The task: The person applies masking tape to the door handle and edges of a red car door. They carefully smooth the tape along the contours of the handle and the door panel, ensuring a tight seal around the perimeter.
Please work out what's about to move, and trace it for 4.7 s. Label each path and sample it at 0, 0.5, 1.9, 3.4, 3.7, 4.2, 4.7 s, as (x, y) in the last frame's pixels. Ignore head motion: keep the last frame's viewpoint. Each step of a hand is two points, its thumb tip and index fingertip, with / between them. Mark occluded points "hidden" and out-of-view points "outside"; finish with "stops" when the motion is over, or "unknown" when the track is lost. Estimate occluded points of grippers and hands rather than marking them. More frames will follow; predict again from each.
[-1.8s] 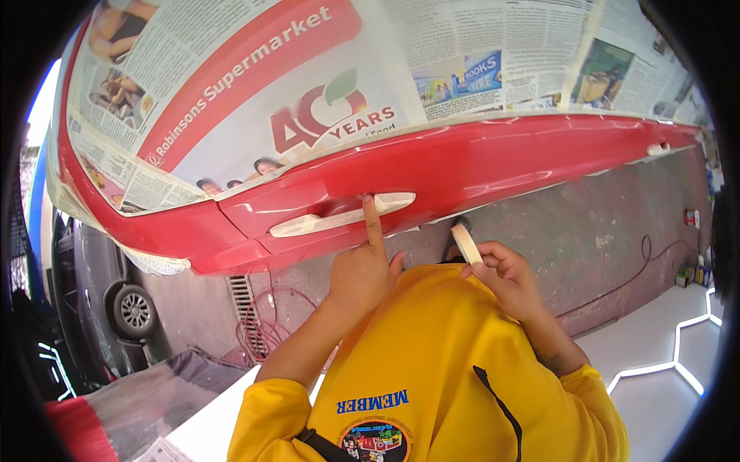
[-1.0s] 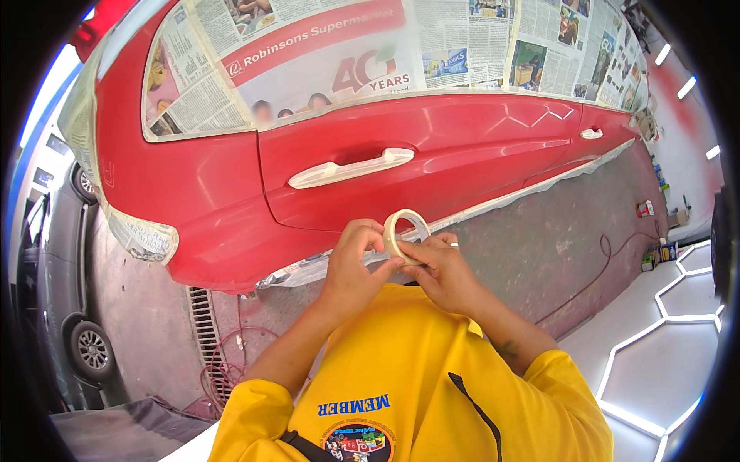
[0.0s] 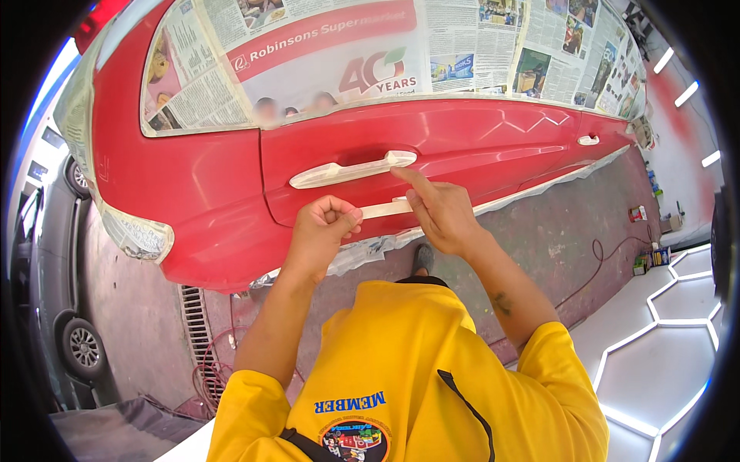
roll of cream masking tape: (407, 206) (527, 157) (431, 146) (433, 168) (476, 188) (453, 198) (452, 237)
short strip of masking tape: (380, 210) (370, 179) (365, 158) (368, 167) (363, 172) stops
left hand: (359, 210)/(355, 213) (347, 196)/(341, 198) (349, 187)/(353, 171) (370, 204)/(353, 187) (398, 205)/(379, 179) (390, 193)/(374, 178) (375, 183)/(368, 172)
right hand: (410, 196)/(397, 172) (530, 160)/(527, 156) (379, 166)/(387, 162) (389, 195)/(390, 165) (433, 209)/(432, 188) (435, 220)/(430, 203) (447, 246)/(448, 208)

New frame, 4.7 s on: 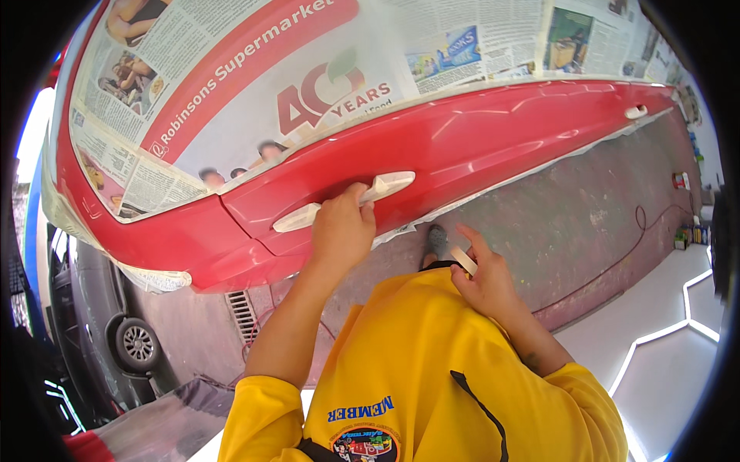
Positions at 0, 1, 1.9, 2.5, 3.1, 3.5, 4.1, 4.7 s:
roll of cream masking tape: (464, 260) (427, 310) (444, 258) (426, 239) (446, 218) (443, 186) (434, 166) (424, 163)
short strip of masking tape: hidden hidden (433, 254) (404, 247) (359, 233) (356, 202) (346, 185) (343, 186)
left hand: (371, 205)/(363, 188) (427, 320)/(418, 309) (426, 251)/(425, 252) (388, 248)/(381, 249) (342, 233)/(336, 234) (338, 210)/(333, 211) (327, 192)/(318, 195) (318, 192)/(309, 207)
right hand: (458, 268)/(461, 224) (433, 327)/(433, 288) (438, 259)/(435, 242) (436, 233)/(421, 225) (386, 223)/(393, 208) (378, 194)/(387, 188) (368, 176)/(381, 175) (367, 173)/(381, 174)

